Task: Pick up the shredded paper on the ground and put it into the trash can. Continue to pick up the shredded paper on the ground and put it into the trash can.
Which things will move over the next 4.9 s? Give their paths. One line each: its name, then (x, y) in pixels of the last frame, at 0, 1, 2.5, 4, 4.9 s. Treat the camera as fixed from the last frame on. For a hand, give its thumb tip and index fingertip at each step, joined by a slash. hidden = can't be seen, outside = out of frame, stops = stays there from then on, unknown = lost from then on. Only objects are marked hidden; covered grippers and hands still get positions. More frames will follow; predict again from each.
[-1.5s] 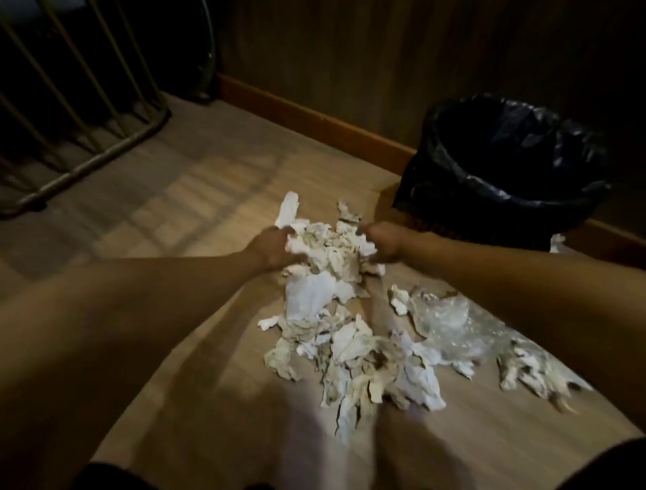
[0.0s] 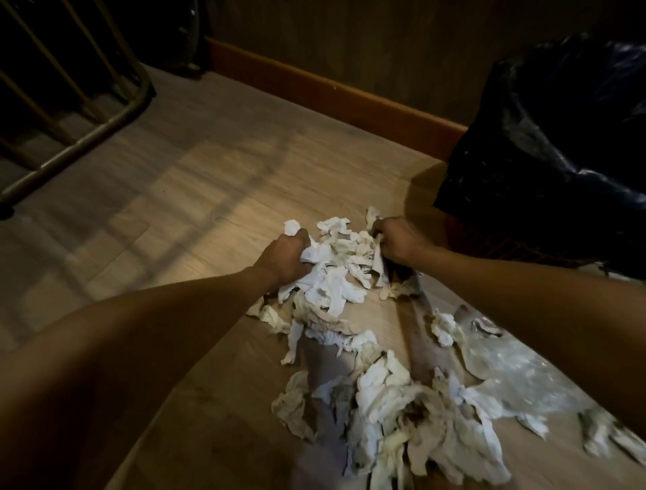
handful of shredded white paper: (315, 261) (312, 278) outside hidden hidden
handful of shredded white paper: (367, 253) (379, 290) outside hidden hidden
handful of shredded white paper: hidden hidden (273, 345) (273, 345) (280, 311)
handful of shredded white paper: hidden (340, 241) (340, 241) (340, 241) (339, 258)
left hand: (309, 264)/(301, 247) (309, 334)/(328, 292) outside (315, 247)/(303, 207) (267, 318)/(274, 296)
right hand: (388, 242)/(374, 234) (402, 306)/(385, 284) outside (433, 229)/(423, 184) (349, 270)/(344, 262)

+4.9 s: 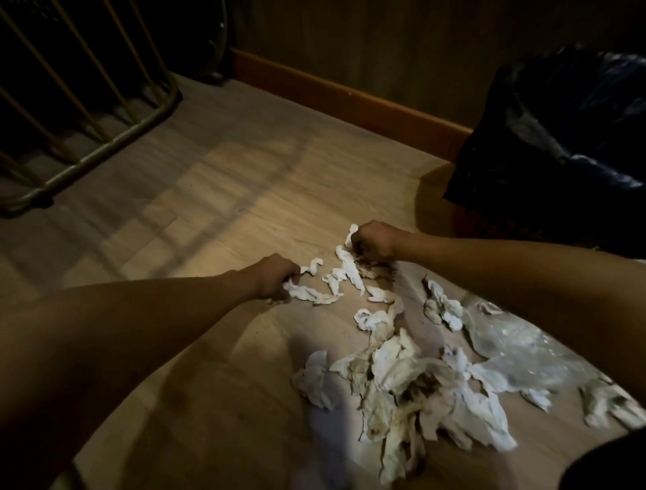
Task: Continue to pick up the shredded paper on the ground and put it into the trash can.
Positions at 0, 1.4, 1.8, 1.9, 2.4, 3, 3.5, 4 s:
handful of shredded white paper: (303, 289) (338, 372) (357, 378) (361, 380) (384, 387) (355, 346) (447, 228) outside
handful of shredded white paper: (353, 248) (395, 315) (405, 317) (411, 314) (411, 323) (451, 301) (496, 181) outside
left hand: (287, 299)/(294, 280) (330, 394)/(332, 342) unknown
right hand: (363, 258)/(359, 251) (401, 357)/(401, 319) (428, 346)/(403, 330) (438, 326)/(414, 310) (434, 323)/(401, 299) (469, 291)/(453, 275) (519, 191)/(514, 161) outside

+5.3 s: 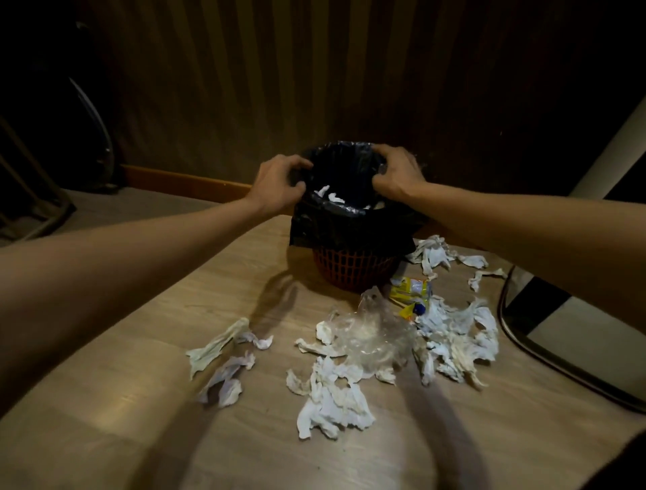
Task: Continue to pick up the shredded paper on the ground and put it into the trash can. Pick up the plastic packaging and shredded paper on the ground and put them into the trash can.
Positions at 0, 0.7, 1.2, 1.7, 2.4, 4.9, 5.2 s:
handful of shredded white paper: (227, 362) (227, 362) (229, 363) (232, 359) (243, 338) hidden hidden
handful of shredded white paper: (323, 382) (323, 382) (320, 378) (312, 366) (303, 348) hidden hidden
handful of shredded white paper: (345, 409) (345, 409) (345, 409) (345, 409) (345, 409) (359, 398) (378, 352)
clear crumpled plastic bag: (369, 335) (369, 335) (369, 335) (369, 335) (369, 335) (458, 343) (463, 358)
left hand: (302, 185)/(310, 166) (211, 355)/(230, 309) (221, 380)/(245, 321) (227, 356)/(232, 344) (239, 360)/(255, 323) (347, 405)/(372, 406) (376, 357)/(374, 349)
right hand: (373, 182)/(374, 148) (301, 323)/(294, 292) (333, 398)/(306, 345) (315, 353)/(313, 341) (309, 368)/(302, 333) (476, 325)/(481, 328) (457, 370)/(472, 340)

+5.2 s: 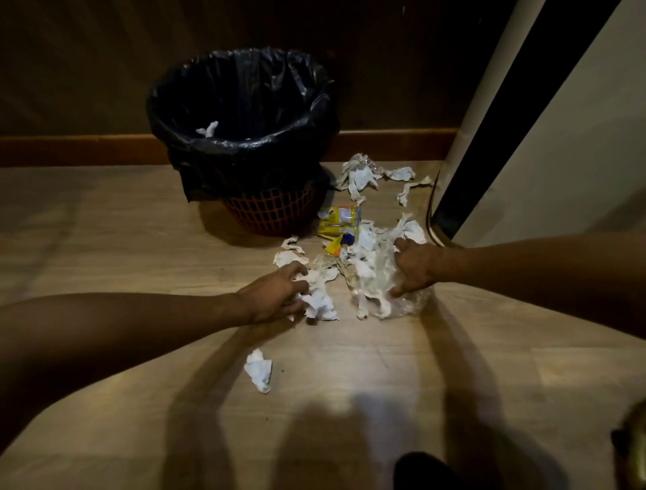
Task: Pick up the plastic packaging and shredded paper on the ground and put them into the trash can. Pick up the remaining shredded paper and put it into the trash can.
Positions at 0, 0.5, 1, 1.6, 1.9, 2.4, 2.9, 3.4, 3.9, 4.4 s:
handful of shredded white paper: (311, 295) (306, 314) (308, 243) (224, 57) (237, 121) hidden hidden hidden hidden hidden
clear crumpled plastic bag: (396, 278) (411, 273) (367, 254) (373, 223) (344, 141) (248, 62) (231, 117) stops
handful of shredded white paper: (258, 370) (258, 370) (258, 370) (258, 370) (258, 370) (258, 370) (258, 370) (258, 370) (270, 368) (339, 298)
large clump of shredded white paper: (373, 265) (373, 265) (373, 265) (373, 265) (373, 265) (373, 265) (373, 265) (373, 265) (373, 265) (381, 247)
left hand: (306, 302)/(305, 294) (299, 325)/(295, 316) (295, 248)/(295, 234) (223, 91)/(216, 48) (221, 102)/(216, 54) (152, 101)/(153, 63) (180, 192)/(197, 186) (240, 332)/(256, 314) (262, 360)/(264, 356) (331, 296)/(327, 292)
right hand: (389, 292)/(404, 258) (416, 268)/(403, 256) (366, 241)/(343, 225) (381, 211)/(372, 198) (357, 140)/(356, 140) (244, 72)/(269, 38) (276, 78)/(276, 29) (364, 159)/(361, 151) (411, 243)/(394, 220) (417, 258)/(402, 242)

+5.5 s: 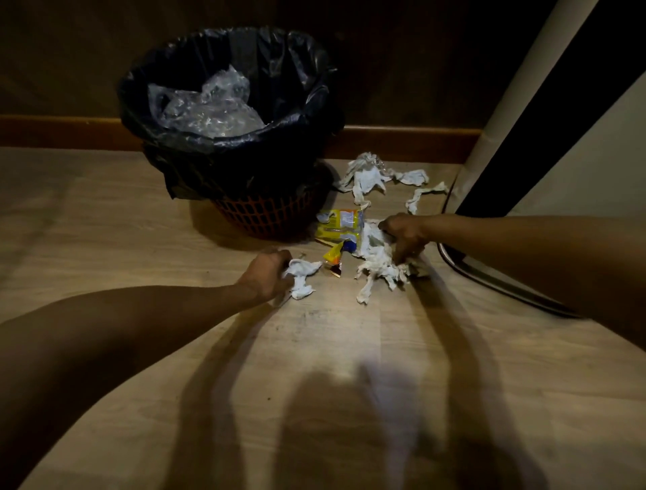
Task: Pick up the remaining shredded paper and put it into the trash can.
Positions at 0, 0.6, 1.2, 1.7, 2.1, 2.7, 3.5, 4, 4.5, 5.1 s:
yellow plastic wrapper: (339, 233) (353, 239) (341, 278) (333, 189) outside (190, 67) hidden hidden hidden hidden
handful of shredded white paper: (300, 276) (343, 281) (320, 295) (301, 233) (211, 67) hidden hidden hidden hidden hidden
large clump of shredded white paper: (384, 258) (397, 253) (385, 234) (389, 155) (360, 131) (290, 28) (241, 105) stops
small wad of white paper scraps: hidden hidden hidden hidden (142, 375) (142, 375) (142, 375) (229, 293) (310, 231) (374, 172)
small wad of white paper scraps: hidden hidden hidden hidden (388, 242) (388, 242) (388, 242) (376, 225) (382, 225) (386, 228)
left hand: (292, 278)/(288, 268) (346, 280)/(342, 262) (318, 276)/(342, 254) (306, 219)/(322, 184) (201, 45)/outside (136, 79)/(136, 46) (226, 267)/(232, 261) (254, 291)/(264, 278) (319, 244)/(320, 240) (371, 200)/(367, 195)
right hand: (396, 264)/(390, 241) (407, 248)/(405, 239) (406, 234)/(410, 223) (408, 164)/(414, 152) (385, 135)/(390, 128) (299, 37)/(316, 21) (375, 129)/(375, 131) (378, 252)/(375, 236) (374, 252)/(367, 248) (402, 235)/(398, 233)

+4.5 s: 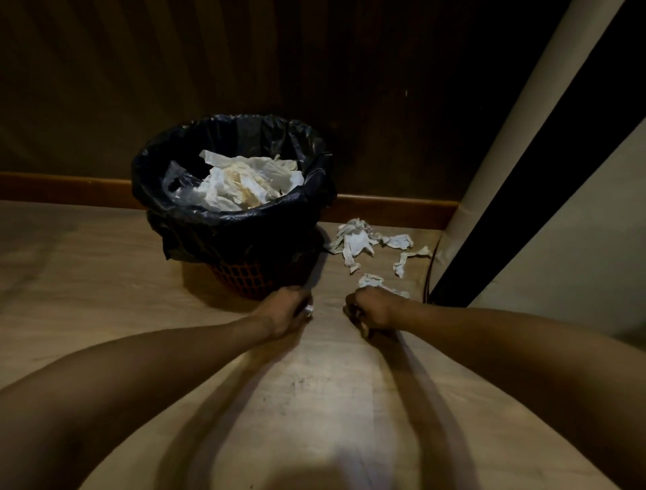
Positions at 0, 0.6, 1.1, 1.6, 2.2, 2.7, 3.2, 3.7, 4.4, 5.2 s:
small wad of white paper scraps: (308, 308) (362, 249) (354, 260) (339, 286) (359, 246) (355, 252) (337, 282) (332, 310) (284, 266) (227, 188)
small wad of white paper scraps: (371, 291) (375, 292) (391, 265) (376, 251) (387, 271) (390, 246) (357, 233) (373, 247) (369, 189) (296, 141)
left hand: (309, 308)/(310, 303) (359, 263)/(355, 258) (349, 282)/(343, 279) (332, 300)/(333, 293) (348, 254)/(349, 240) (347, 260)/(351, 248) (330, 290)/(330, 279) (330, 315)/(324, 307) (271, 282)/(281, 272) (193, 164)/(204, 92)
right hand: (363, 316)/(356, 311) (390, 299)/(385, 297) (397, 284)/(407, 253) (381, 263)/(386, 249) (400, 280)/(399, 264) (399, 252)/(399, 246) (356, 236)/(367, 230) (374, 247)/(379, 242) (372, 180)/(376, 170) (301, 126)/(310, 108)

